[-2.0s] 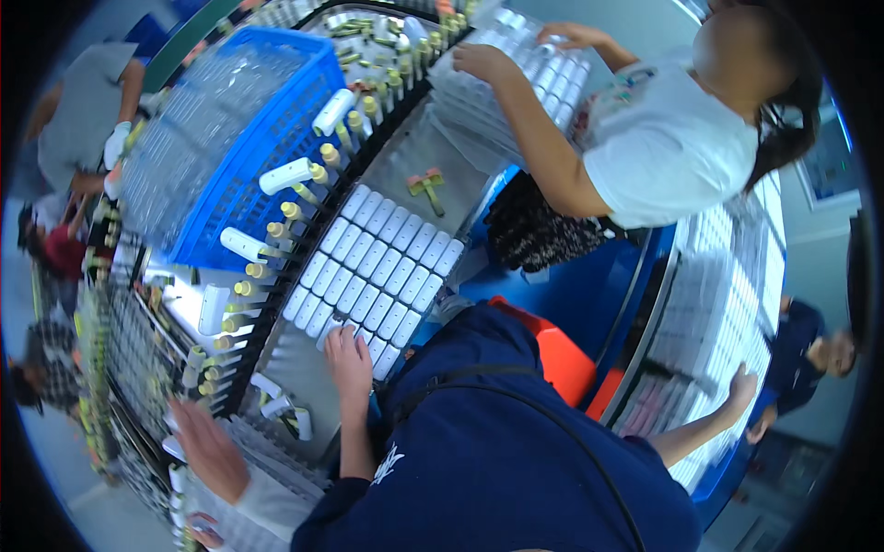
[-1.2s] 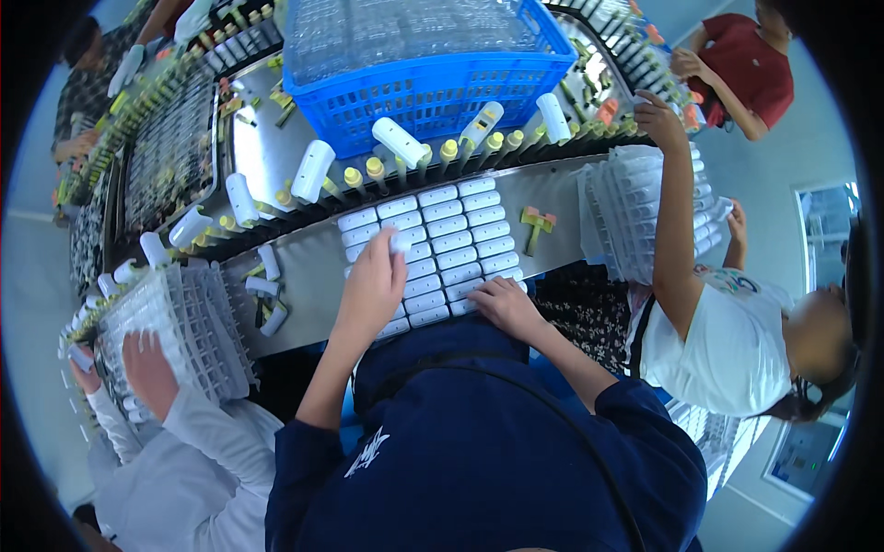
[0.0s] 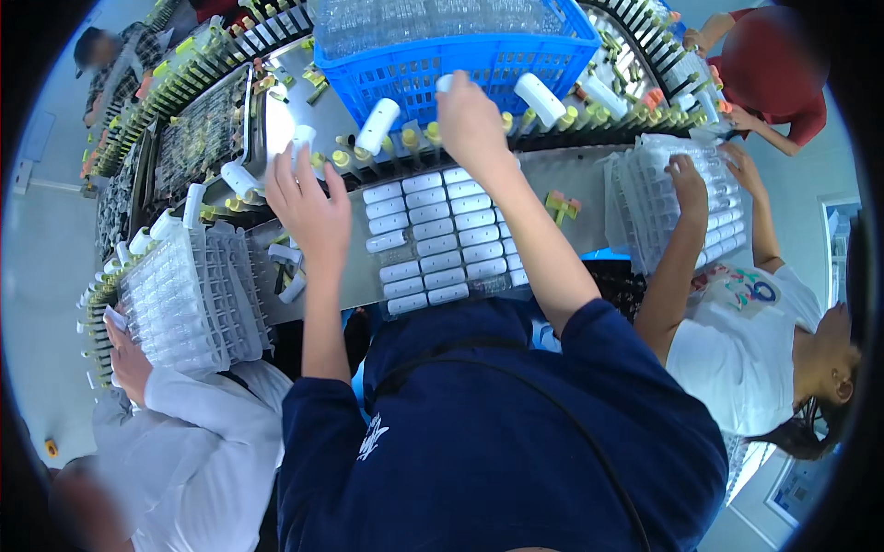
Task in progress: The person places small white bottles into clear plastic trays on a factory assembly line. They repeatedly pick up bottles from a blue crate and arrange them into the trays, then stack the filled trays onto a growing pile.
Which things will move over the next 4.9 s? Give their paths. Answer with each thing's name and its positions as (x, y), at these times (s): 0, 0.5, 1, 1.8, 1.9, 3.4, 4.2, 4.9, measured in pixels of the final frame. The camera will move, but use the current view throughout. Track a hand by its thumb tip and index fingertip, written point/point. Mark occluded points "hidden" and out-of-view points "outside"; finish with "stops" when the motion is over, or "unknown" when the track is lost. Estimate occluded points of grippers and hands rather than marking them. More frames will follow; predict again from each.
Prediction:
white plastic shell: (301, 142) (231, 190) hidden hidden hidden hidden hidden hidden
white plastic shell: (447, 86) (234, 188) (234, 188) (234, 188) (234, 188) hidden hidden hidden
white plastic shell: (387, 241) (389, 223) (388, 202) (386, 120) (381, 125) hidden hidden hidden
white plastic shell: hidden hidden (483, 258) (503, 233) (507, 228) (480, 110) stops
white plastic shell: hidden hidden hidden hidden hidden (399, 203) (456, 225) (453, 224)
left hand: (333, 164)/(311, 144) (395, 239)/(396, 222) (411, 216)/(399, 192) (389, 144)/(376, 106) (382, 147)/(368, 109) (419, 207)/(418, 192) (452, 231)/(446, 217) (451, 231)/(444, 217)
right hand: (438, 99)/(456, 87) (417, 228)/(405, 208) (482, 257)/(473, 247) (490, 244)/(487, 228) (499, 234)/(500, 216) (509, 232)/(498, 215) (499, 233)/(504, 217) (493, 228)/(498, 216)

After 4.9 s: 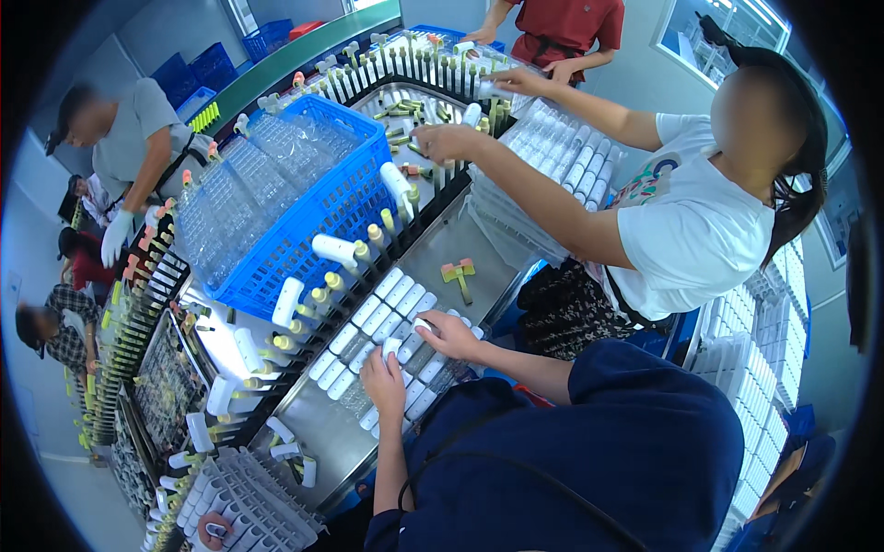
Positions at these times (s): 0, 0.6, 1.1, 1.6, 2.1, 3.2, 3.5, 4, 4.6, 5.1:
white plastic shell: (389, 349) (392, 348) (392, 348) (393, 345) (392, 346) (382, 348) (380, 266) (323, 242) (284, 299) (232, 364)
white plastic shell: (424, 327) (424, 331) (448, 280) (435, 138) hidden (325, 260) (325, 260) (325, 260) (325, 260) hidden
white plastic shell: hidden hidden hidden (447, 327) (447, 327) (441, 332) (446, 332) (462, 319) (427, 272) (309, 260)
left hand: (391, 355)/(380, 349) (392, 354)/(382, 348) (393, 353)/(383, 347) (393, 353)/(382, 347) (394, 353)/(383, 347) (387, 354)/(367, 343) (379, 263)/(378, 252) (323, 239)/(322, 252) (293, 306)/(272, 309) (271, 367)/(235, 361)
right hand: (419, 331)/(418, 318) (418, 333)/(418, 321) (449, 266)/(447, 266) (424, 131)/(441, 136) (375, 220)/(373, 191) (446, 333)/(442, 319) (436, 336)/(441, 334) (446, 321)/(458, 325) (411, 261)/(414, 267) (309, 288)/(290, 263)

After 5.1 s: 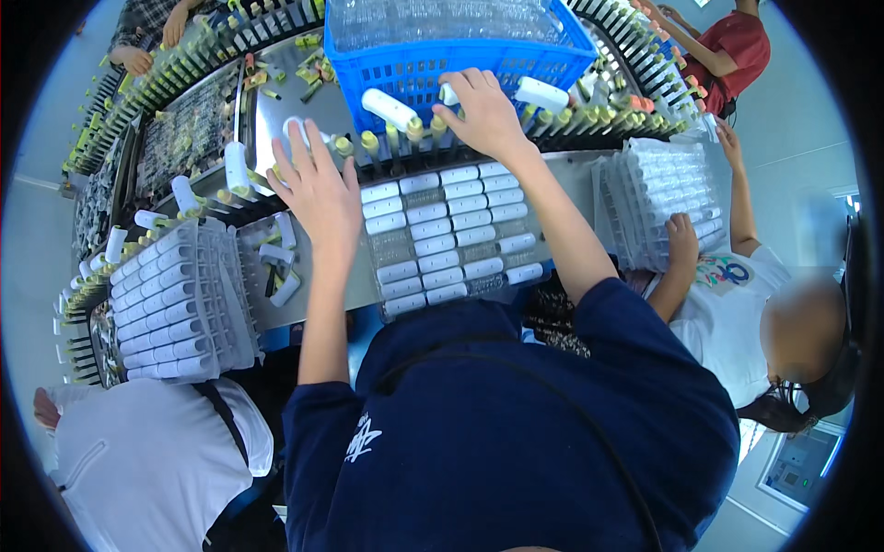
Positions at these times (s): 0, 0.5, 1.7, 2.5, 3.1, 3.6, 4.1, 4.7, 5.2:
white plastic shell: (296, 134) (232, 167) hidden hidden hidden hidden hidden hidden hidden
white plastic shell: (452, 92) (379, 109) (379, 109) hidden hidden hidden hidden hidden hidden
white plastic shell: (385, 222) (385, 220) (431, 111) (276, 152) (276, 152) hidden hidden hidden hidden
white plastic shell: (428, 213) (428, 213) (523, 142) (351, 129) (351, 129) hidden hidden hidden hidden
white plastic shell: hidden hidden (413, 273) (406, 272) (467, 125) (414, 112) (317, 140) stops
white plastic shell: hidden hidden hidden hidden (477, 214) (513, 191) (524, 104) (346, 99) (256, 157)
left hand: (345, 160)/(315, 129) (396, 223)/(395, 213) (442, 133)/(436, 100) (410, 294)/(413, 283) (455, 146)/(457, 112) (429, 143)/(426, 100) (391, 238)/(380, 212) (365, 266)/(357, 251) (371, 269)/(365, 253)
right hand: (440, 114)/(442, 81) (434, 229)/(427, 211) (510, 146)/(517, 129) (429, 206)/(419, 183) (464, 227)/(454, 212) (476, 200)/(480, 179) (519, 106)/(500, 88) (348, 102)/(362, 88) (270, 156)/(276, 138)

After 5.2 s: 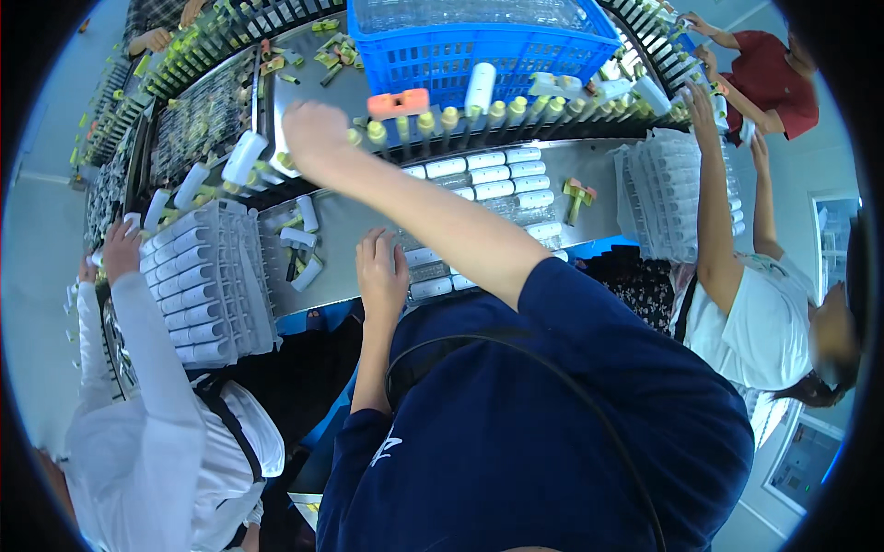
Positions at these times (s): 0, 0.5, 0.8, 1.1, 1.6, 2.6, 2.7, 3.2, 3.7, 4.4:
white plastic shell: (294, 117) (237, 155) (237, 155) hidden hidden hidden hidden hidden hidden hidden
white plastic shell: (405, 175) (410, 173) (414, 175) (330, 132) (273, 121) hidden hidden hidden hidden hidden
white plastic shell: (452, 197) (452, 197) (452, 197) (446, 198) (493, 166) (428, 88) (428, 88) (428, 88) hidden hidden
white plastic shell: hidden hidden hidden hidden (471, 225) (459, 225) (468, 225) (474, 214) (459, 233) (446, 227)
white plastic shell: hidden hidden hidden hidden hidden hidden hidden (521, 179) (538, 218) (636, 72)
left hand: (399, 249)/(393, 233) (416, 180)/(416, 166) (420, 181)/(414, 166) (332, 113)/(322, 115) (271, 107)/(257, 123) (468, 239)/(470, 222) (469, 237)/(471, 218) (466, 222)/(465, 203) (467, 228)/(459, 224) (452, 211)/(452, 215)
right hand: (298, 131)/(304, 113) (391, 243)/(379, 226) (461, 210)/(455, 195) (448, 203)/(449, 192) (495, 159)/(492, 154) (478, 164)/(476, 135) (514, 182)/(509, 162) (521, 187)/(518, 173) (532, 212)/(531, 206) (623, 71)/(631, 81)

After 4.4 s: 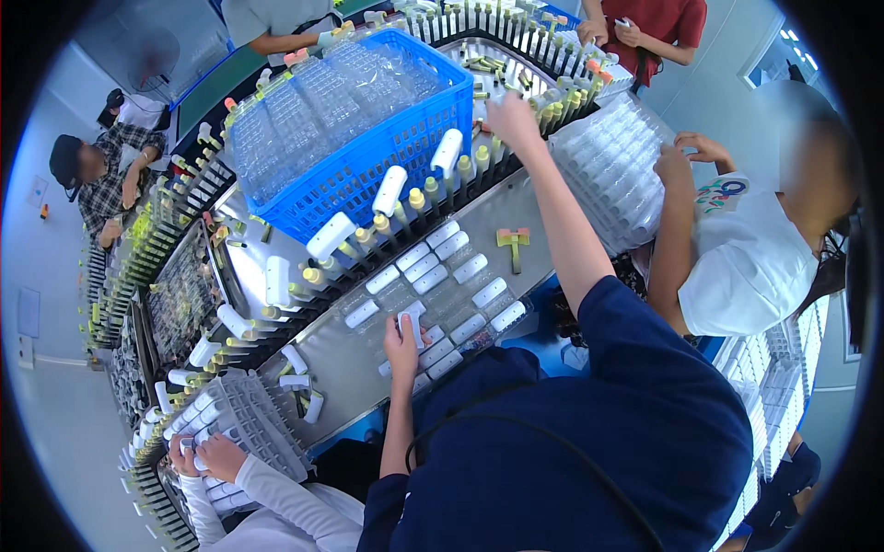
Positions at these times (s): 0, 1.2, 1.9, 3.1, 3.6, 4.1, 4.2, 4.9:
white plastic shell: (410, 327) (424, 162) (323, 241) hidden hidden hidden hidden hidden
white plastic shell: (497, 98) (292, 267) hidden hidden hidden hidden hidden hidden
white plastic shell: hidden (395, 369) (405, 359) (355, 371) (355, 382) (425, 351) (429, 328) (405, 169)
white plastic shell: (489, 293) hidden (486, 298) (276, 270) (234, 316) hidden hidden hidden
white plastic shell: hidden hidden (470, 330) hidden hidden hidden (459, 335) (458, 316)
left hand: (405, 314)/(410, 316) (434, 170)/(421, 158) (417, 359)/(409, 343) (364, 380)/(351, 365) (359, 391)/(346, 379) (394, 333)/(424, 336) (394, 307)/(425, 313) (403, 161)/(389, 171)
right hand: (489, 103)/(504, 105) (335, 256)/(318, 213) (495, 302)/(487, 289) (289, 278)/(283, 254) (265, 353)/(237, 329) (445, 330)/(438, 319) (462, 331)/(452, 320) (474, 326)/(469, 305)

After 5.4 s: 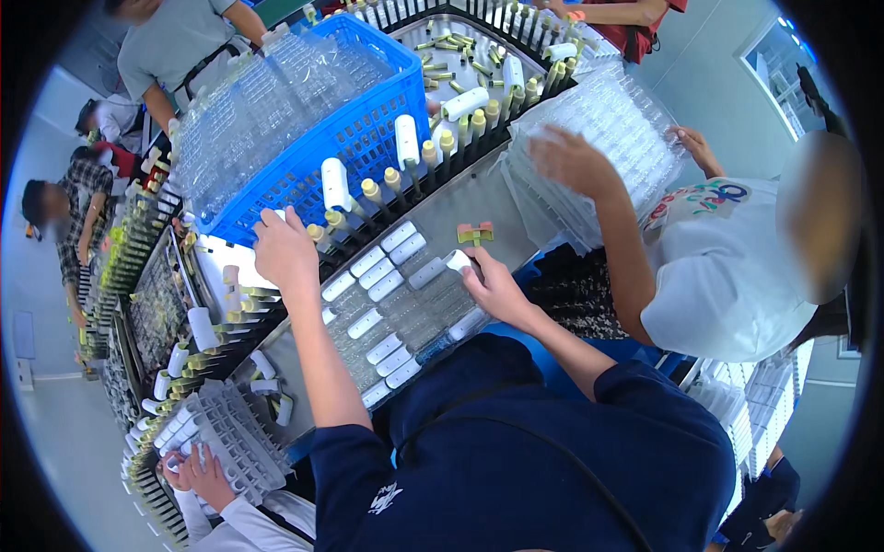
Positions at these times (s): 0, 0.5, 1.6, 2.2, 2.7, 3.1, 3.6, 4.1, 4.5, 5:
white plastic shell: (280, 218) (238, 277) hidden hidden hidden hidden hidden hidden hidden hidden
white plastic shell: (460, 264) (436, 278) hidden hidden hidden hidden (535, 392) (495, 385) (525, 405) (564, 415)
left hand: (293, 207)/(272, 218) (260, 269)/(229, 264) (205, 422)/(199, 414) (209, 450)/(200, 438) (209, 452)/(199, 439) (232, 466)/(224, 454) (370, 468)/(372, 468) (382, 471)/(380, 470) (373, 483)/(383, 491) (366, 485)/(375, 492)
right hand: (464, 270)/(463, 259) (438, 282)/(435, 276) (491, 372)/(501, 371) (520, 408)/(519, 413) (529, 422)/(525, 430) (530, 417)/(524, 424) (521, 379)/(518, 393) (484, 379)/(469, 391) (508, 382)/(508, 417) (550, 402)/(541, 421)

